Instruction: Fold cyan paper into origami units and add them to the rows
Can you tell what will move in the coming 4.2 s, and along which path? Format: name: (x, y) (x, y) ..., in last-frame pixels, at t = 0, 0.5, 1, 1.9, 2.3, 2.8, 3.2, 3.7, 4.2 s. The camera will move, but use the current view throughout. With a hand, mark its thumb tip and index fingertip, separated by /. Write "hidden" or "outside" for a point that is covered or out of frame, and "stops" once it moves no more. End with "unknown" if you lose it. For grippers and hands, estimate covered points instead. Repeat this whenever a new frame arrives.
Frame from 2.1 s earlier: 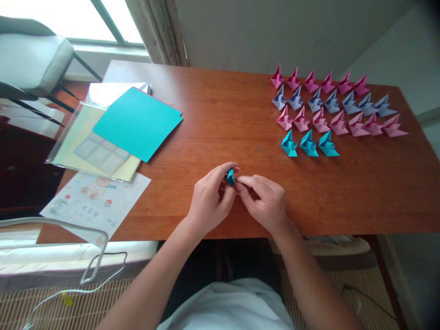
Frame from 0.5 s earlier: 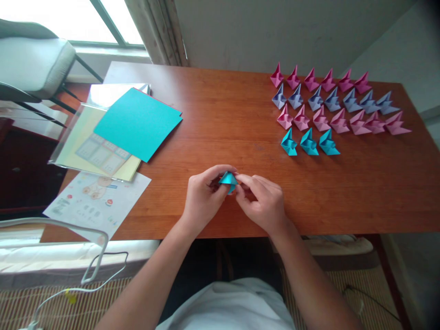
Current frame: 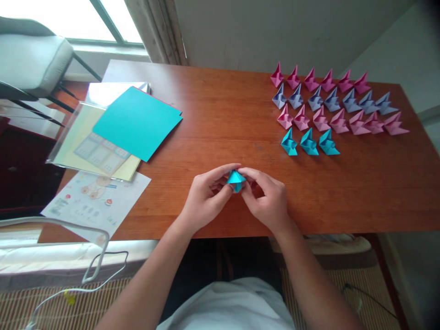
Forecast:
folded cyan origami paper: (236, 181) (237, 177) (240, 177) (246, 177) (248, 173) (247, 174) (246, 172) (247, 176) (248, 176)
left hand: (239, 185)/(241, 168) (237, 186)/(236, 158) (253, 183)/(246, 177) (248, 183)/(245, 182) (244, 179)/(243, 188) (245, 182)/(242, 188) (250, 187)/(243, 190) (254, 191)/(244, 196) (243, 178)/(241, 183)
right hand: (244, 184)/(237, 174) (251, 180)/(237, 174) (252, 177)/(243, 171) (249, 176)/(248, 176) (251, 175)/(251, 171) (249, 174)/(248, 174) (244, 178)/(243, 175) (249, 176)/(248, 174) (251, 177)/(248, 174)

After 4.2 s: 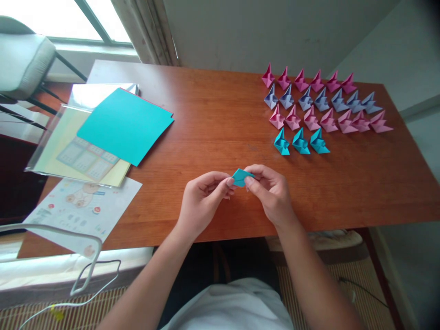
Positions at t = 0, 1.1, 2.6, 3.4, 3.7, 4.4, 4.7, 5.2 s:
folded cyan origami paper: (241, 178) (233, 183) (235, 183) (234, 186) (234, 186) (232, 182) (241, 183) (237, 179)
left hand: (237, 180)/(235, 186) (233, 182)/(229, 183) (234, 184)/(234, 180) (236, 184)/(238, 181) (233, 184)/(239, 181) (232, 181)/(225, 176) (241, 190)/(237, 191) (236, 181)/(233, 185)
right hand: (245, 179)/(241, 176) (227, 192)/(228, 192) (241, 179)/(235, 186) (239, 181)/(238, 185) (239, 180)/(238, 186) (235, 184)/(235, 180) (245, 177)/(242, 181) (238, 181)/(239, 181)

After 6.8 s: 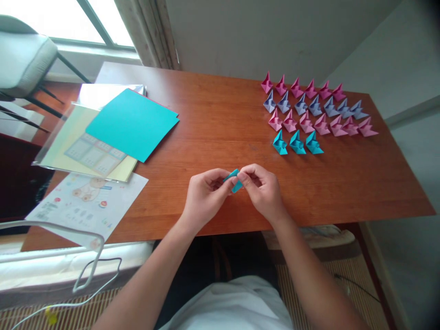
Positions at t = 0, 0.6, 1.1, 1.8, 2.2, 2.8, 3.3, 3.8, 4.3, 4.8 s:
folded cyan origami paper: (235, 181) (239, 190) (230, 180) stops
left hand: (241, 180)/(236, 185) (240, 186)/(239, 192) (230, 178)/(230, 181) (231, 180)/(229, 171) (219, 190)/(232, 181) (221, 191)/(232, 183) (223, 184)/(229, 182) (225, 182)/(228, 184) (223, 177)/(226, 175) (224, 176)/(226, 173)
right hand: (238, 175)/(238, 181) (237, 177)/(237, 182) (234, 178)/(233, 174) (236, 176)/(234, 171) (231, 178)/(226, 174) (230, 189)/(230, 183) (230, 182)/(230, 188) (233, 184)/(231, 186) (231, 178)/(233, 183) (231, 177)/(232, 176)

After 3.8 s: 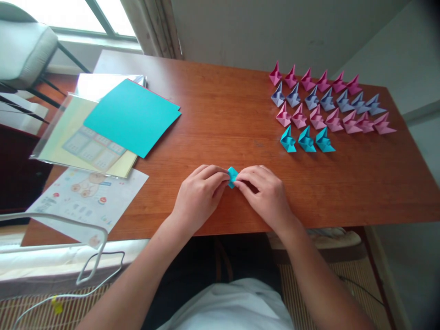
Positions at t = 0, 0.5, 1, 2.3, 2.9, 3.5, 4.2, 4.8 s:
left hand: (228, 180)/(231, 182) (226, 175)/(230, 173) (227, 174)/(229, 171) (226, 177)/(230, 178) (226, 178)/(226, 179) (226, 175)/(228, 176) (233, 173)/(229, 177) (221, 176)/(223, 178)
right hand: (237, 182)/(235, 184) (235, 176)/(237, 181) (235, 175)/(236, 174) (238, 176)/(237, 180) (241, 179)/(237, 182) (239, 176)/(237, 179) (238, 175)/(241, 181) (240, 174)/(236, 178)

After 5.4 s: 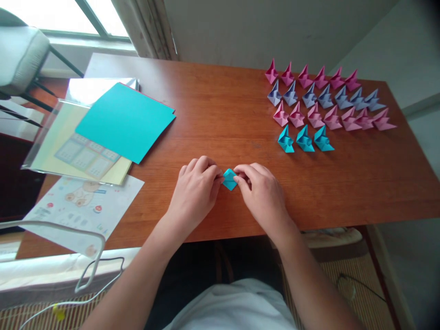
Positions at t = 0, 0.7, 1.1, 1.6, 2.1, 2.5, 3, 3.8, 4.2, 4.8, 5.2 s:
left hand: (221, 177)/(221, 178) (227, 173)/(224, 173) (225, 175)/(224, 175) (223, 170)/(224, 167) (228, 179)/(229, 174) (232, 181)/(232, 176) (232, 181)/(227, 172) (233, 182)/(228, 174) (238, 185)/(235, 176) (240, 185)/(233, 195) (238, 184)/(233, 193)
right hand: (237, 178)/(234, 177) (238, 176)/(233, 179) (234, 176)/(234, 180) (240, 178)/(237, 182) (235, 180)/(234, 182) (234, 176)/(234, 178) (233, 180)/(234, 177) (235, 180)/(236, 184) (239, 179)/(240, 186) (238, 179)/(240, 187) (236, 179)/(237, 184)

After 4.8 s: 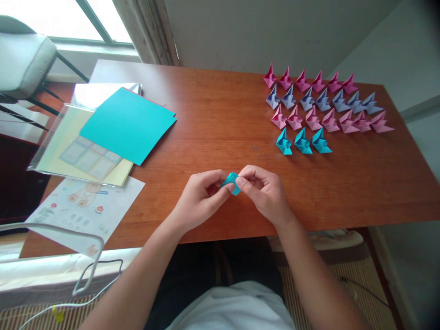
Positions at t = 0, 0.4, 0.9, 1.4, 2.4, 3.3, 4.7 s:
folded cyan origami paper: (232, 183) (231, 182) (235, 178) (228, 169) (228, 172) (227, 184) (227, 185)
left hand: (238, 186)/(231, 196) (236, 185)/(232, 194) (233, 179)/(232, 186) (230, 178)/(233, 171) (219, 171)/(223, 168) (223, 194)/(225, 194) (223, 191)/(224, 192)
right hand: (236, 181)/(238, 188) (234, 180)/(235, 185) (239, 177)/(239, 181) (231, 185)/(228, 175) (238, 176)/(231, 174) (233, 191)/(227, 192) (234, 191)/(227, 191)

